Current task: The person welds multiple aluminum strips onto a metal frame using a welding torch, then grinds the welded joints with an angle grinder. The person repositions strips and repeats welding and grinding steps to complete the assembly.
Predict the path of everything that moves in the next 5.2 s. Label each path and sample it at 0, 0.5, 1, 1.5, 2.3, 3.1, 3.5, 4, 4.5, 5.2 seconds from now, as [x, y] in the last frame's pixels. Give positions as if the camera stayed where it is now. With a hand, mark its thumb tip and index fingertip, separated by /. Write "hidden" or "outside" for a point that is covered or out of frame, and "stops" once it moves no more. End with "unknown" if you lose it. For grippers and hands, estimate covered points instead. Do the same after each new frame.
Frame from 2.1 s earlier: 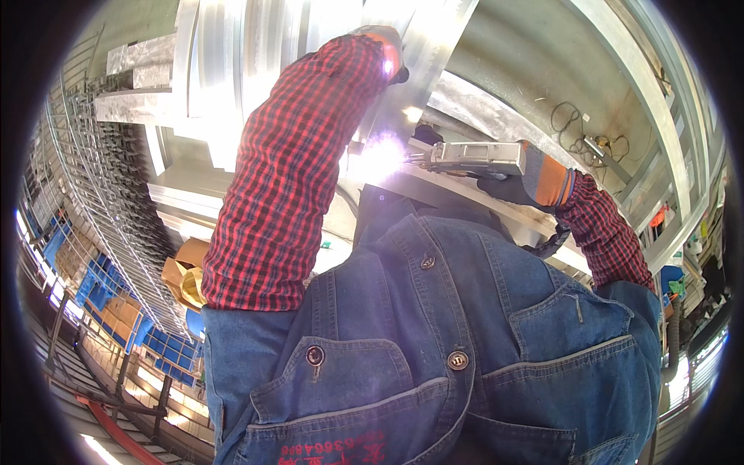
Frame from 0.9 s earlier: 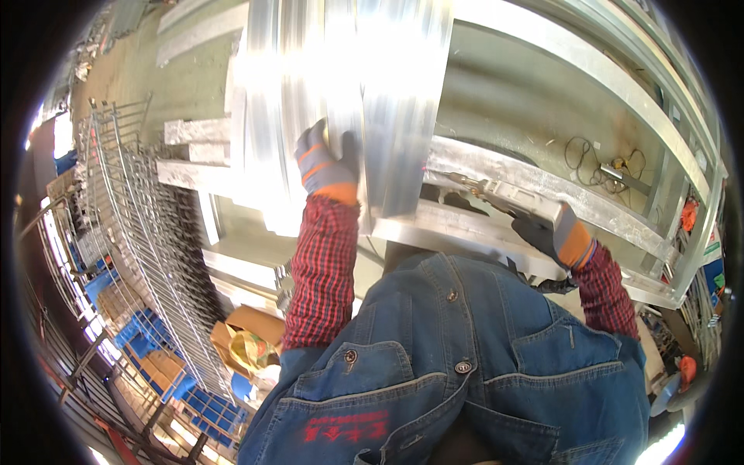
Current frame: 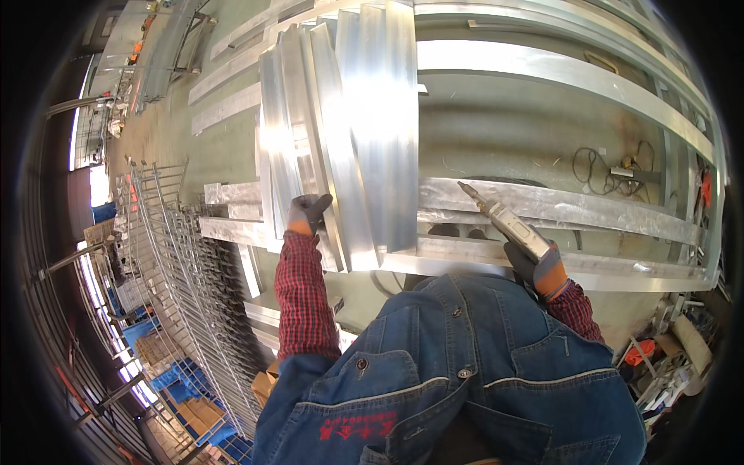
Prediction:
handheld laser welding gun: [511, 226] [526, 222] [530, 225] [529, 224] [528, 222] [526, 221] [522, 223] [521, 224] [530, 221] [483, 235]
aluminum strip: [309, 139] [368, 124] [438, 129] [437, 126] [436, 131] [437, 153] stops
left hand: [330, 196]/[311, 200] [370, 194]/[377, 184] [424, 180]/[417, 175] [426, 179]/[418, 175] [426, 176]/[415, 171] [431, 175]/[419, 176] [428, 178]/[415, 174] stops
right hand: [509, 249]/[512, 232] [521, 245]/[524, 228] [522, 248]/[526, 234] [521, 247]/[525, 232] [520, 246]/[524, 231] [518, 245]/[523, 226] [514, 246]/[518, 228] [513, 246]/[517, 229] [537, 248]/[530, 230] [501, 247]/[499, 238]

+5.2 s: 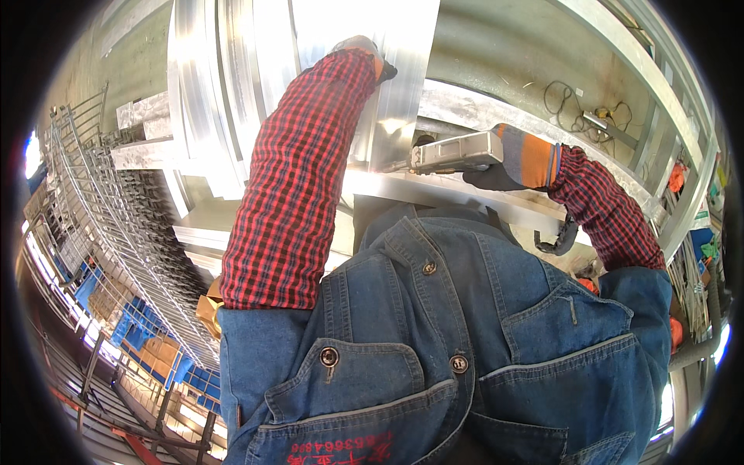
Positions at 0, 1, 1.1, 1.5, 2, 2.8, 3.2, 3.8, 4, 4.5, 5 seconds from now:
handheld laser welding gun: [456, 153] [456, 154] [456, 155] [459, 154] [465, 154] [479, 155] [527, 160] [513, 164] [518, 166] [530, 166] [528, 172]
aluminum strip: [409, 46] [411, 49] [412, 49] [412, 49] [414, 49] [427, 26] stops
aluminum strip: hidden hidden hidden hidden hidden hidden [223, 36] [208, 22] [216, 20] [432, 14] [444, 22]
left hand: [387, 74]/[367, 67] [392, 69]/[370, 65] [393, 69]/[370, 64] [387, 70]/[369, 66] [392, 70]/[371, 67] [387, 69]/[366, 70] [317, 62]/[298, 56] [221, 92]/[211, 93] [217, 88]/[211, 87] [395, 66]/[393, 59] [415, 53]/[414, 54]
right hand: [476, 173]/[474, 161] [476, 178]/[473, 167] [474, 178]/[469, 166] [477, 176]/[469, 162] [483, 178]/[477, 163] [498, 181]/[492, 164] [517, 186]/[523, 163] [500, 187]/[509, 165] [505, 187]/[512, 166] [514, 189]/[524, 171] [513, 193]/[521, 176]

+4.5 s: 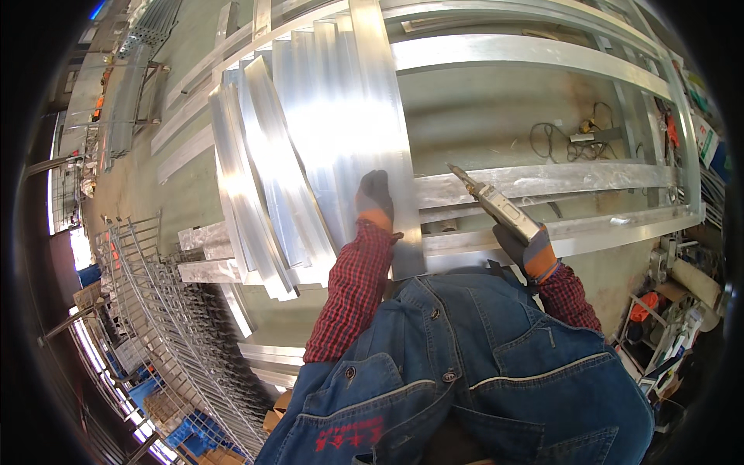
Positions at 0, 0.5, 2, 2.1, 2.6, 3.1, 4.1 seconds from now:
handheld laser welding gun: [503, 208] [506, 214] [511, 211] [510, 212] [510, 204] [511, 195] [474, 215]
aluminum strip: [387, 128] [399, 130] [411, 150] stops
left hand: [380, 177]/[380, 172] [391, 162]/[394, 162] [402, 157]/[395, 161] [403, 158]/[395, 162] [405, 164]/[393, 165] [402, 160]/[391, 164] [407, 158]/[390, 169]
right hand: [498, 233]/[501, 215] [500, 237]/[502, 220] [502, 235]/[504, 215] [502, 235]/[504, 215] [504, 230]/[504, 210] [507, 224]/[504, 201] [494, 232]/[480, 224]

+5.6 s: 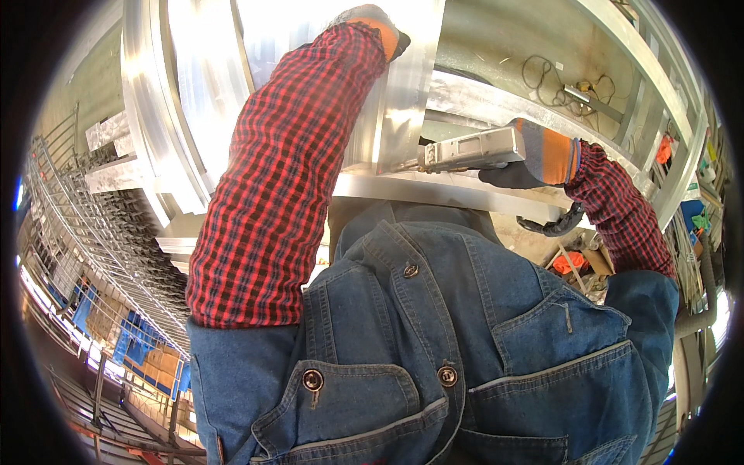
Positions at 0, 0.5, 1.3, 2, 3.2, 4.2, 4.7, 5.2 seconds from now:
handheld laser welding gun: [470, 151] [467, 153] [459, 158] [463, 156] [475, 157] [526, 172] [515, 203] [526, 206]
aluminum strip: [417, 35] [418, 34] [417, 20] [414, 28] [413, 29] [418, 1] stops
aluminum strip: [209, 64] [209, 64] [209, 64] [209, 64] [209, 64] [209, 64] [181, 45] [199, 33]
left hand: [398, 36]/[366, 35] [399, 36]/[368, 34] [396, 47]/[369, 44] [395, 46]/[367, 38] [394, 42]/[365, 42] [377, 44]/[356, 40] [267, 91]/[216, 74] [225, 76]/[215, 75]
right hand: [490, 177]/[489, 154] [487, 178]/[488, 162] [478, 183]/[475, 170] [484, 179]/[470, 164] [495, 179]/[488, 165] [528, 198]/[527, 177] [498, 221]/[506, 201] [510, 225]/[518, 208]

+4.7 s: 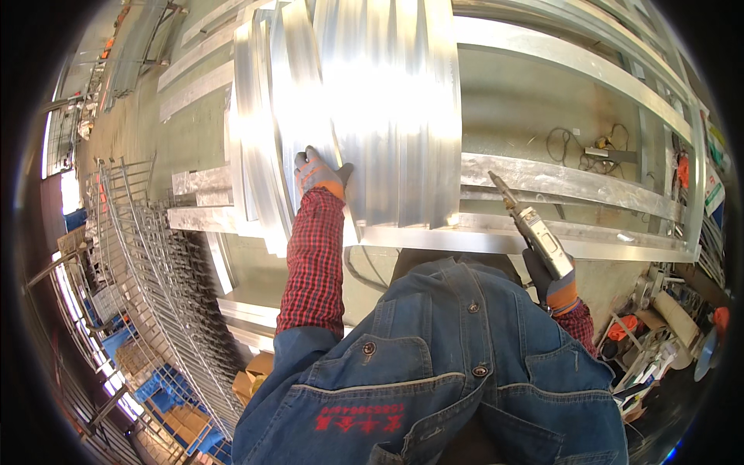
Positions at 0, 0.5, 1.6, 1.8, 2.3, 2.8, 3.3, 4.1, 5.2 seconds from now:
handheld laser welding gun: [539, 237] [550, 240] [583, 228] [582, 228] [583, 232] [578, 231] [578, 223] [607, 203] [518, 209]
aluminum strip: [307, 114] [310, 105] [467, 100] [467, 101] [466, 107] [467, 111] [473, 114] [477, 121] [477, 125]
left hand: [347, 170]/[307, 152] [318, 152]/[308, 152] [459, 129]/[443, 129] [460, 127]/[443, 130] [458, 134]/[437, 127] [457, 135]/[437, 129] [462, 137]/[440, 132] [472, 150]/[441, 136] [468, 152]/[441, 138]
right hand: [528, 255]/[532, 237] [540, 259]/[545, 244] [574, 247]/[576, 236] [575, 245]/[576, 234] [573, 250]/[577, 233] [568, 249]/[571, 233] [570, 243]/[571, 225] [605, 230]/[602, 210] [532, 226]/[527, 215]

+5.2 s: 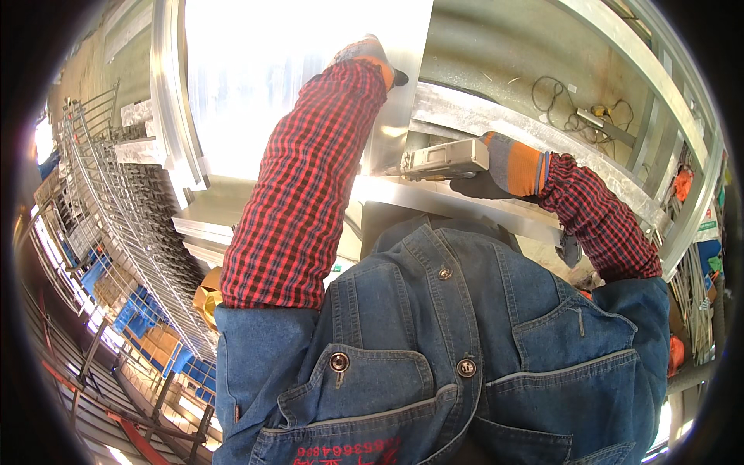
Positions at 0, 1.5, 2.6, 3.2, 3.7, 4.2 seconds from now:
handheld laser welding gun: [445, 159] [450, 160] [470, 164] [539, 212] [496, 215] [518, 204]
aluminum strip: [405, 46] [406, 47] [406, 41] [405, 18] stops
aluminum strip: [166, 81] [166, 81] [166, 81] [166, 81] [144, 62] outside
left hand: [398, 79]/[369, 59] [397, 75]/[369, 62] [399, 74]/[370, 55] [204, 75]/[175, 80] [171, 104]/[170, 108] [294, 64]/[285, 56]
right hand: [459, 185]/[459, 168] [465, 184]/[460, 169] [490, 184]/[497, 168] [524, 225]/[535, 212] [478, 226]/[490, 215] [499, 222]/[509, 207]

